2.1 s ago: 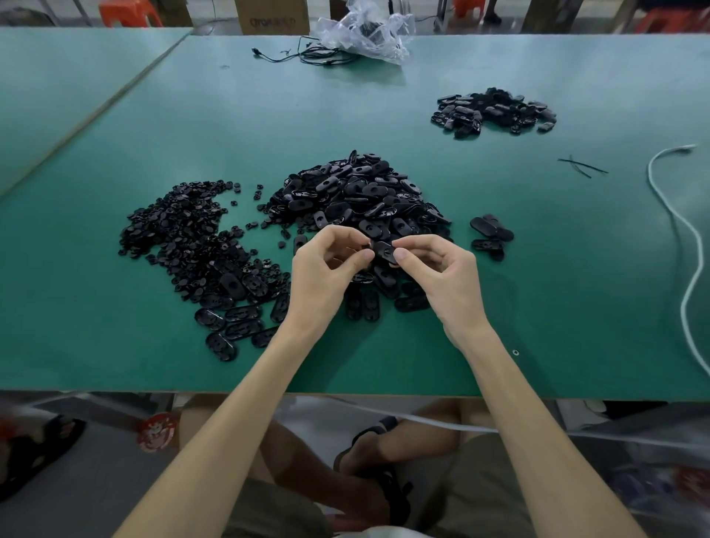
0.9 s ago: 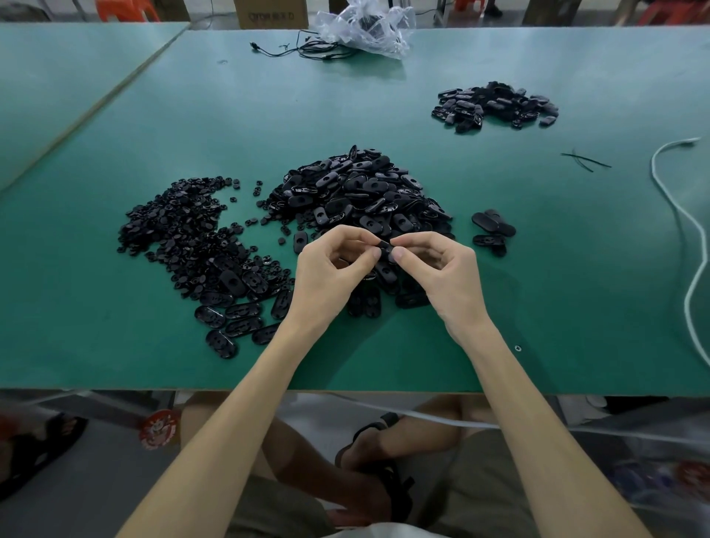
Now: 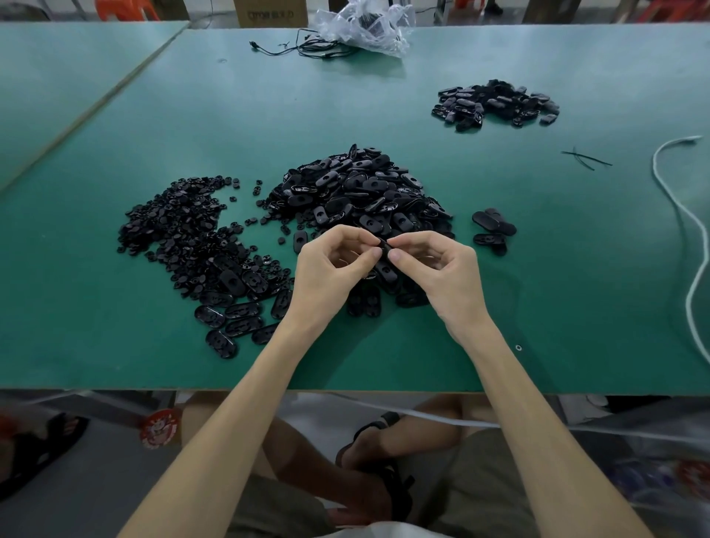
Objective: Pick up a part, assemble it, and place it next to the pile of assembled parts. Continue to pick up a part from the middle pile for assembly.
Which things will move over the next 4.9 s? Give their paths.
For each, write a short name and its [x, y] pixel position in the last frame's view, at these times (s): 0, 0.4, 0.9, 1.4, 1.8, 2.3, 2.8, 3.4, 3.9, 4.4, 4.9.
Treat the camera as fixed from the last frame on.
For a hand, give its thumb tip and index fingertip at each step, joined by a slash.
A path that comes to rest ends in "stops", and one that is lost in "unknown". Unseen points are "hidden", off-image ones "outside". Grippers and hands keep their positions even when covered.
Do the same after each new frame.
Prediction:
black oval plastic shell: [384, 249] [382, 250] [384, 244] [382, 251] [382, 256] [376, 258] [381, 253] [473, 228] [490, 237] hidden hidden
left hand: [376, 253]/[374, 246] [375, 255]/[374, 248] [379, 253]/[382, 231] [377, 258]/[390, 230] [378, 260]/[389, 241] [372, 266]/[388, 252] [373, 260]/[384, 243] [359, 245]/[372, 227] [344, 247]/[363, 234] [346, 251]/[367, 244] [346, 250]/[368, 245]
right hand: [390, 255]/[391, 244] [386, 263]/[389, 251] [386, 265]/[397, 252] [393, 250]/[397, 242] [393, 254]/[397, 251] [387, 259]/[392, 257] [393, 259]/[396, 249] [471, 248]/[481, 226] [464, 247]/[508, 221] [469, 246]/[494, 225] [459, 252]/[497, 224]

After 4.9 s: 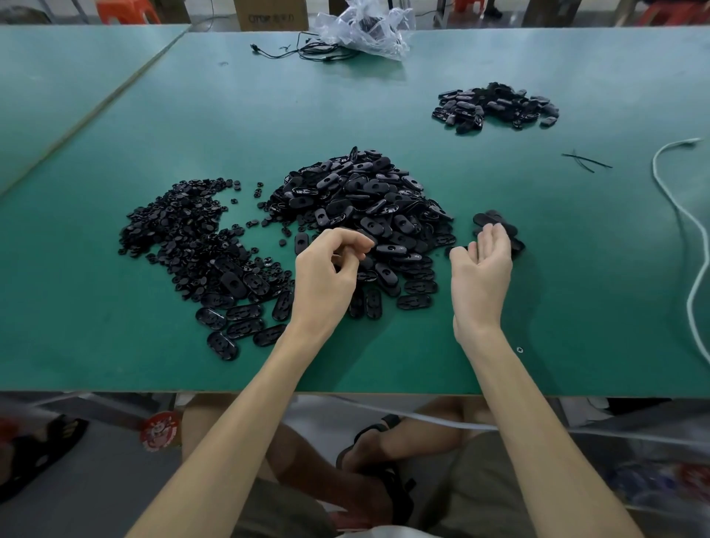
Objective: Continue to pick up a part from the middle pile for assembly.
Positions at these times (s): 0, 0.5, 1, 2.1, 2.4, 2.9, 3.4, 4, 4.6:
black oval plastic shell: [449, 252] [449, 252] [454, 249] [424, 242] [423, 244] [419, 244] [409, 242] [395, 242] [390, 245]
left hand: [347, 252]/[369, 247] [346, 250]/[368, 246] [347, 251]/[369, 247] [309, 270]/[307, 261] [279, 252]/[280, 251] [291, 250]/[291, 251] [379, 246]/[375, 242] stops
right hand: [459, 254]/[497, 226] [448, 262]/[462, 227] [447, 245]/[443, 237] [429, 244]/[434, 232] [428, 245]/[431, 234] [424, 245]/[429, 235] [418, 249]/[417, 236] [403, 257]/[402, 238] [394, 254]/[402, 241]

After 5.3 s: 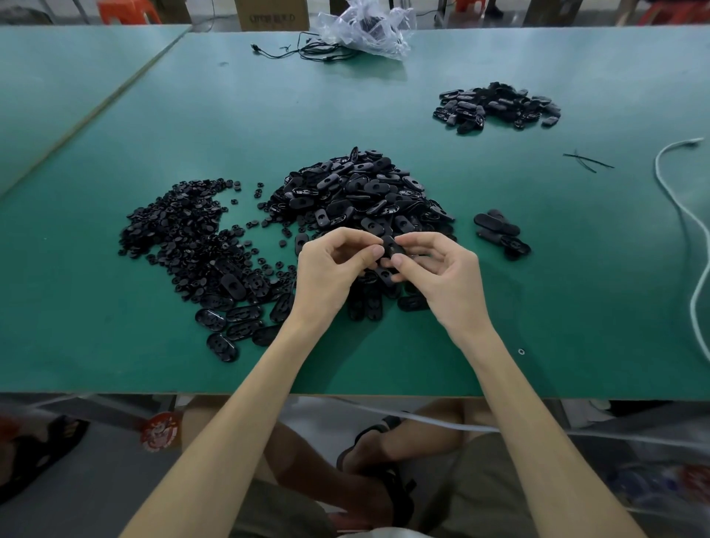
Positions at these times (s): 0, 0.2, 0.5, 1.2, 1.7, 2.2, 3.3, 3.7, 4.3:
black oval plastic shell: [390, 247] [392, 250] [390, 249] [387, 249] [387, 248] [382, 256] [385, 257] [380, 258] [377, 256]
left hand: [378, 251]/[378, 245] [382, 254]/[378, 249] [382, 254]/[375, 251] [386, 258]/[376, 257] [387, 260]/[371, 249] [390, 265]/[382, 251] [385, 258]/[393, 245] [378, 263]/[388, 252] [377, 263]/[386, 252]

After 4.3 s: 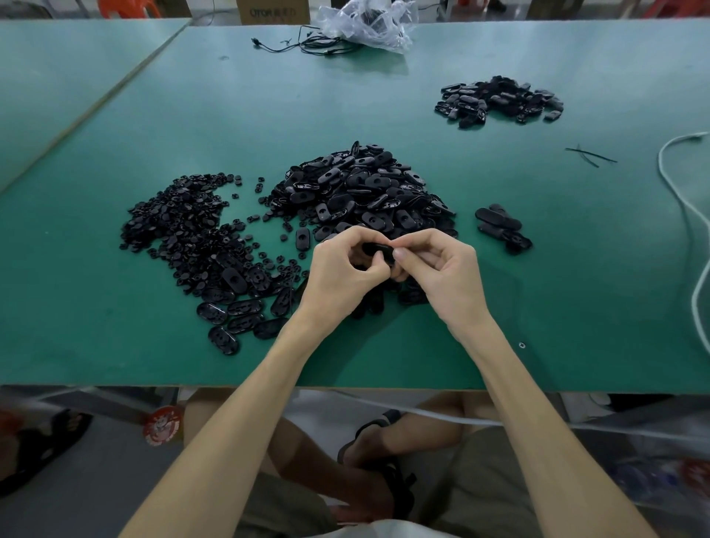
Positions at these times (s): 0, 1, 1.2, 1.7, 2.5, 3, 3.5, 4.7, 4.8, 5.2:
black oval plastic shell: [378, 251] [394, 250] [394, 251] [394, 251] [385, 252] [390, 250] [396, 247] [393, 252] [392, 252] [406, 237]
right hand: [396, 254]/[395, 248] [403, 246]/[404, 241] [403, 245]/[404, 242] [405, 248]/[395, 239] [399, 252]/[392, 245] [397, 252]/[396, 236] [408, 245]/[404, 237] [399, 253]/[402, 247] [399, 254]/[402, 247] [419, 241]/[415, 229]

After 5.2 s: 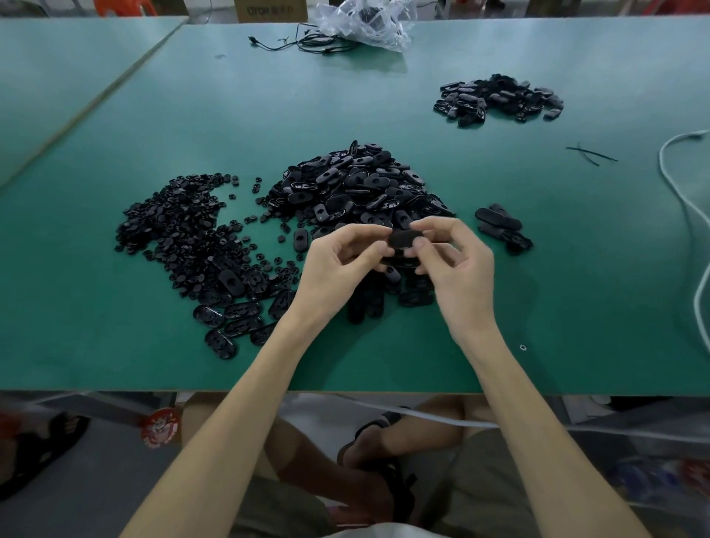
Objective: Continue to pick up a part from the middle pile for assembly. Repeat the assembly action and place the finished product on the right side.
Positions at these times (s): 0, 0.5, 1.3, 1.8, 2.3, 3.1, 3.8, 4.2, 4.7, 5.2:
black oval plastic shell: [405, 238] [502, 224] [535, 246] stops
black oval plastic shell: hidden hidden [404, 258] [419, 232] [421, 237] [418, 237] [404, 239] [398, 240] stops
left hand: [380, 248]/[384, 234] [365, 247]/[378, 239] [346, 241]/[363, 233] [296, 237]/[294, 228] [287, 254]/[277, 258] [284, 243]/[273, 246] [373, 243]/[373, 242] [376, 250]/[372, 239] [383, 259]/[371, 243] [378, 251]/[373, 241]
right hand: [418, 242]/[414, 230] [475, 245]/[505, 222] [393, 257]/[396, 247] [421, 233]/[414, 227] [433, 233]/[424, 229] [422, 229]/[413, 230] [416, 243]/[410, 228] [409, 249]/[404, 230] [403, 252]/[400, 232] [402, 253]/[399, 234]

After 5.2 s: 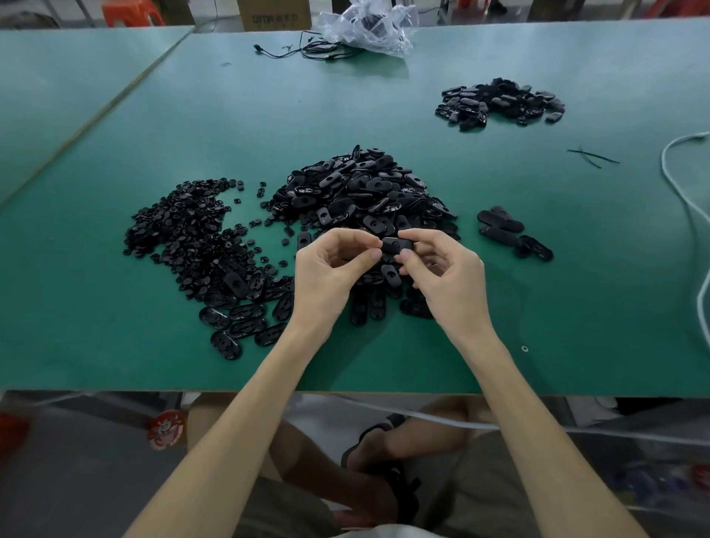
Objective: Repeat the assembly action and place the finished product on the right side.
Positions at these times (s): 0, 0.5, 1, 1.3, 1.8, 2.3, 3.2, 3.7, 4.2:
black oval plastic shell: [397, 245] [390, 247] [389, 251] [389, 251] [384, 244] [379, 235] [382, 257] [389, 252] [388, 250]
left hand: [380, 253]/[375, 243] [377, 255]/[370, 247] [380, 257]/[373, 253] [381, 256]/[375, 252] [380, 250]/[376, 238] [371, 246]/[378, 226] [378, 267]/[391, 252] [385, 261]/[390, 242] [386, 259]/[388, 242]
right hand: [404, 256]/[401, 236] [393, 261]/[396, 244] [391, 264]/[392, 245] [388, 266]/[391, 247] [390, 268]/[396, 250] [404, 245]/[403, 238] [390, 263]/[399, 251] [397, 258]/[404, 244] [398, 258]/[401, 248]

